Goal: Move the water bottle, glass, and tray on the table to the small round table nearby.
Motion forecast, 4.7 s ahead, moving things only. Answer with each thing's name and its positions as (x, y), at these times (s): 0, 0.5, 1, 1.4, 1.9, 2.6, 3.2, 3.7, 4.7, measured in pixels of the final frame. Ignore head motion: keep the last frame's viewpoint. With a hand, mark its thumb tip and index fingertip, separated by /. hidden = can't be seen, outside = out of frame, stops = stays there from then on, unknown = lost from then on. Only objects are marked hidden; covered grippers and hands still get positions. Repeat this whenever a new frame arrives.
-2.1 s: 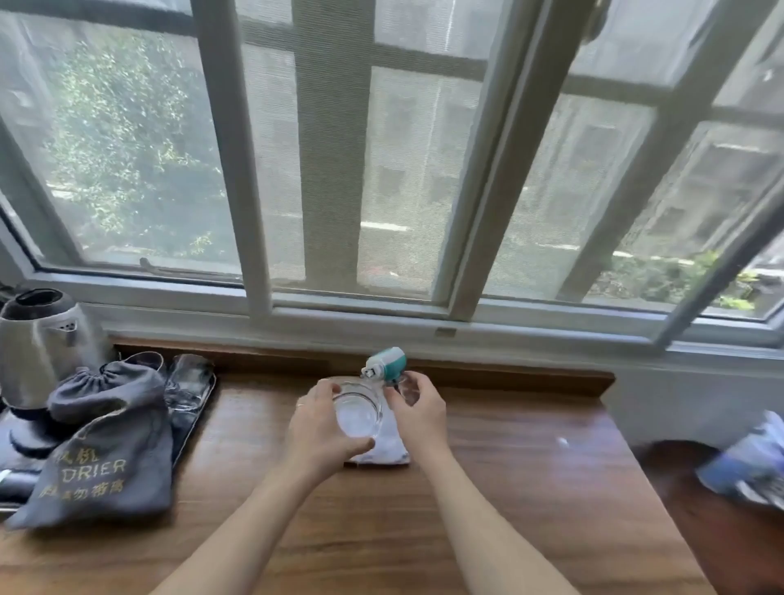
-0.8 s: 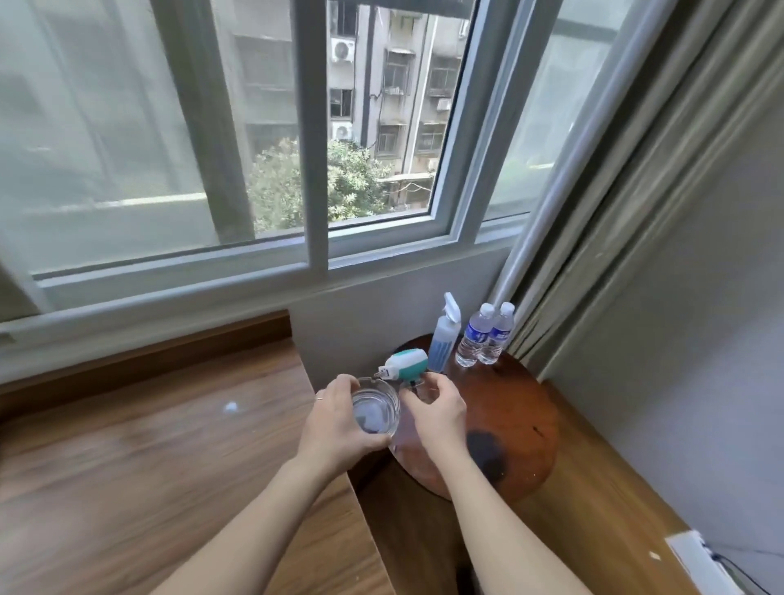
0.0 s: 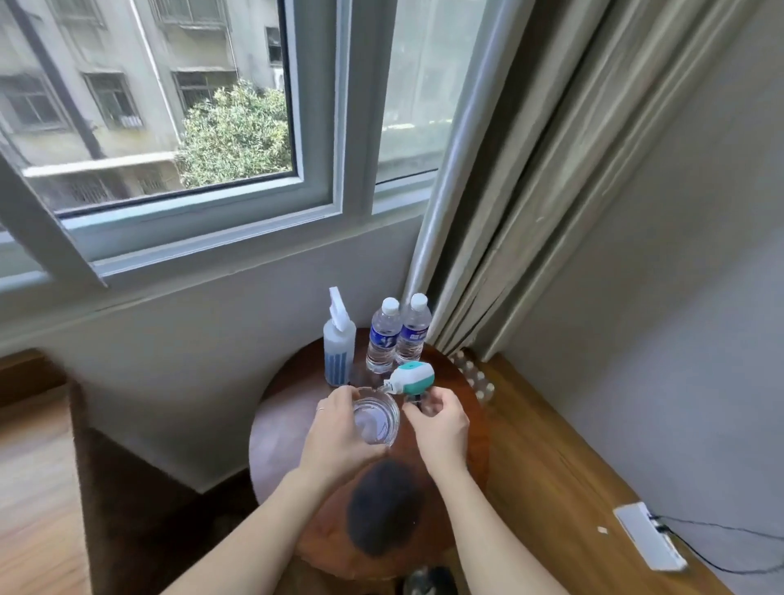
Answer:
clear glass ashtray: (374, 418) (393, 394) stops
white and teal plug-in mosquito repeller: (413, 379) (434, 365) stops
left hand: (392, 445)/(362, 395) (408, 410)/(380, 377) (409, 407)/(382, 379) (411, 408)/(383, 382) (406, 402)/(382, 365) (248, 397)/(238, 353) outside unknown
right hand: (406, 401)/(425, 389) (429, 383)/(442, 377) (423, 373)/(440, 364) (426, 376)/(445, 363) (431, 373)/(461, 357) (277, 386)/(310, 356) outside outside unknown

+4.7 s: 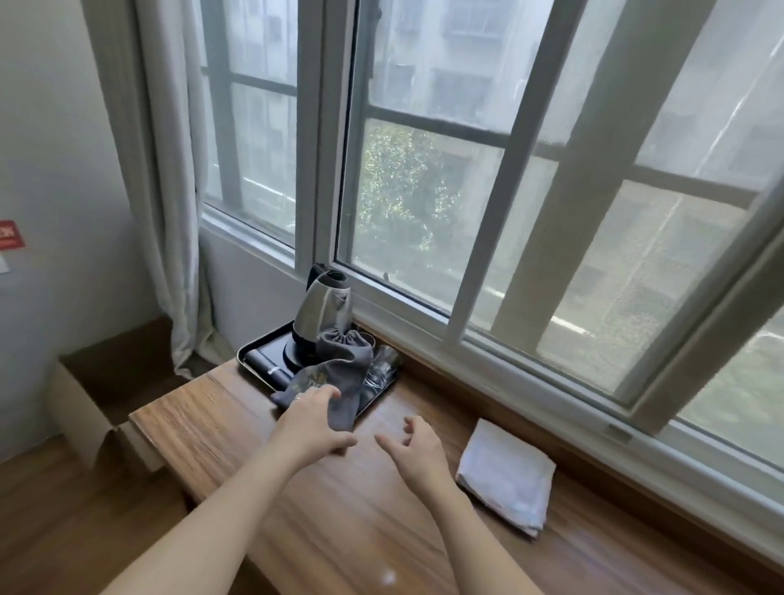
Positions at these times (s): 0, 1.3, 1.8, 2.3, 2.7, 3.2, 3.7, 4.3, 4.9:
black tray with kettle, glasses and hair dryer bag: (316, 368) (313, 365) (311, 367) (308, 369) (309, 371) (341, 395) (416, 456) outside outside
left hand: (359, 436)/(340, 392) (294, 339)/(272, 330) (293, 342)/(288, 323) (297, 348)/(290, 325) (295, 345)/(290, 324) (322, 368)/(320, 344) (401, 424)/(396, 379) (596, 589)/(545, 486) outside/(732, 561)
right hand: (375, 431)/(406, 414) (330, 364)/(367, 380) (330, 359)/(374, 390) (331, 360)/(375, 392) (333, 365)/(375, 395) (371, 393)/(407, 427) (458, 476)/(497, 511) outside outside

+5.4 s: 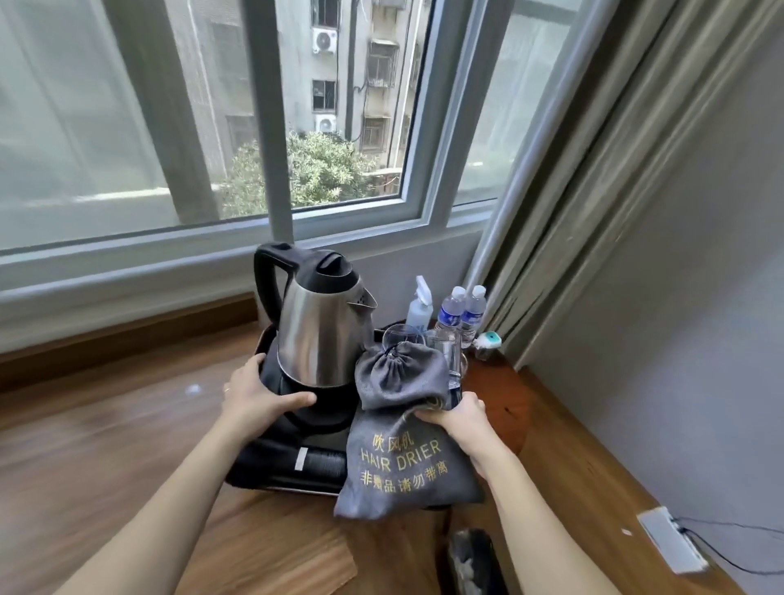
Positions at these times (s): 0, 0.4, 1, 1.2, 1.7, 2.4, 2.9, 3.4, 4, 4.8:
black tray with kettle, glasses and hair dryer bag: (348, 420) (400, 422) (415, 447) (415, 458) (410, 465) (414, 465) (414, 462) (416, 455) (413, 438) (413, 438)
left hand: (318, 399)/(265, 357) (399, 386)/(344, 348) (432, 401)/(376, 374) (435, 416)/(379, 387) (431, 424)/(375, 399) (432, 422)/(377, 402) (430, 418)/(377, 397) (433, 412)/(382, 385) (433, 370)/(406, 340) (410, 313)/(396, 289)
right hand: (408, 409)/(443, 404) (470, 407)/(493, 409) (483, 432)/(499, 429) (484, 440)/(496, 435) (479, 439)/(488, 436) (483, 428)/(497, 417) (483, 424)/(496, 418) (492, 427)/(504, 406) (488, 367)/(493, 344) (445, 315)/(451, 295)

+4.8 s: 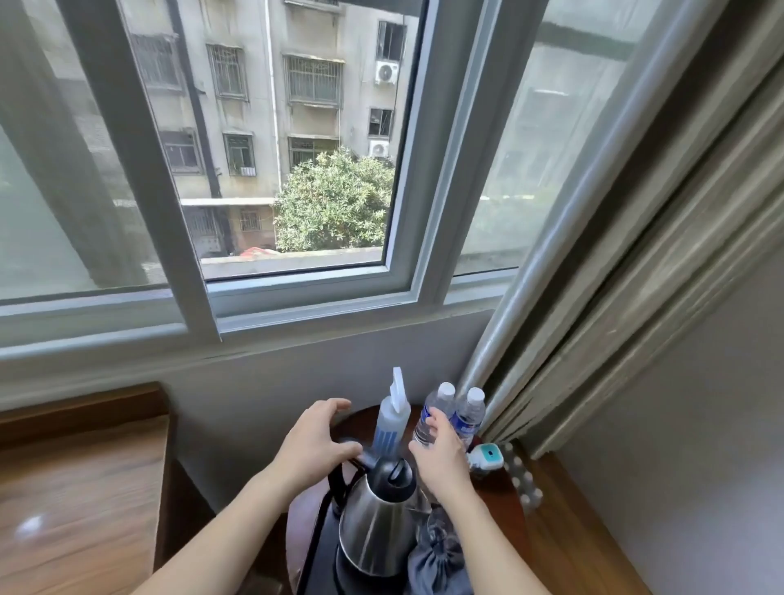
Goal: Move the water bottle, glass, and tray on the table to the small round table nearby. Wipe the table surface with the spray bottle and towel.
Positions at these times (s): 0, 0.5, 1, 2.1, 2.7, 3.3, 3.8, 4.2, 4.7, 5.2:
white spray bottle with blue stripes: (391, 420) (391, 420) (387, 409) outside outside outside outside outside outside outside
left hand: (357, 443)/(348, 400) (356, 415)/(346, 381) (329, 414)/(316, 384) outside outside outside outside outside outside outside
right hand: (414, 443)/(430, 408) (385, 423)/(406, 384) (367, 396)/(380, 383) outside outside outside outside outside outside unknown

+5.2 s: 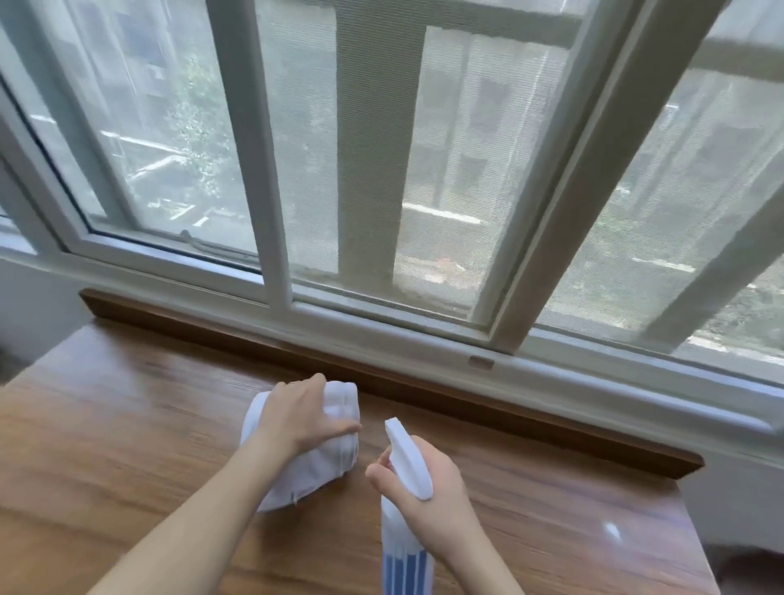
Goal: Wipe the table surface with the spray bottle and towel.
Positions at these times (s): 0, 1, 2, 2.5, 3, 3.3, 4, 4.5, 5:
white spray bottle with blue stripes: (405, 521) (36, 437) (34, 387) (32, 391) (31, 393) (37, 387) (36, 374) (53, 380) (52, 386)
folded white towel: (301, 442) (21, 397) (36, 410) (29, 415) (32, 421) (35, 423) (105, 362) (67, 393) (97, 362)
left hand: (362, 420)/(319, 402) (86, 370)/(49, 354) (83, 395)/(72, 372) (78, 407)/(62, 380) (77, 409)/(64, 390) (81, 417)/(78, 384) (139, 350)/(127, 337) (109, 384)/(103, 361) (132, 348)/(124, 333)
right hand: (368, 469)/(383, 475) (10, 387)/(52, 406) (28, 344)/(53, 354) (10, 348)/(44, 362) (22, 350)/(50, 361) (22, 343)/(53, 360) (34, 336)/(60, 349) (49, 330)/(75, 349) (48, 336)/(74, 351)

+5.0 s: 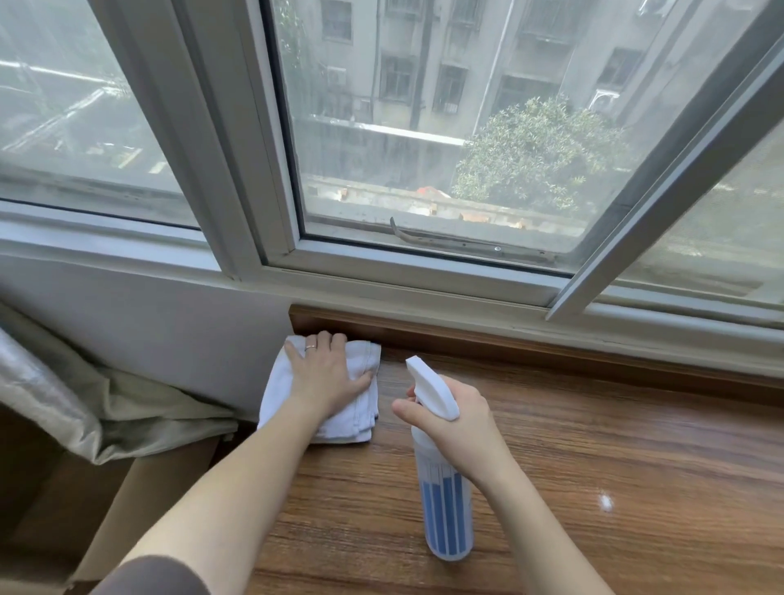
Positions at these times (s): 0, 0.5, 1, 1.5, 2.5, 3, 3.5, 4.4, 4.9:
white spray bottle with blue stripes: (440, 466) (441, 493) (435, 509) (437, 521) (427, 573) outside outside outside outside
folded white towel: (321, 389) (312, 442) (323, 398) (303, 477) (302, 468) (307, 433) (301, 459) (306, 449) (284, 531)
left hand: (371, 371)/(338, 351) (366, 431)/(335, 400) (372, 384)/(341, 358) (362, 464)/(329, 434) (360, 457)/(325, 431) (362, 414)/(325, 396) (360, 453)/(329, 419) (360, 429)/(327, 407) (348, 519)/(319, 469)
right hand: (393, 402)/(415, 411) (390, 422)/(411, 435) (379, 438)/(412, 450) (387, 441)/(409, 460) (375, 476)/(397, 496) (374, 496)/(405, 506) (381, 505)/(409, 522) (364, 577)/outside outside

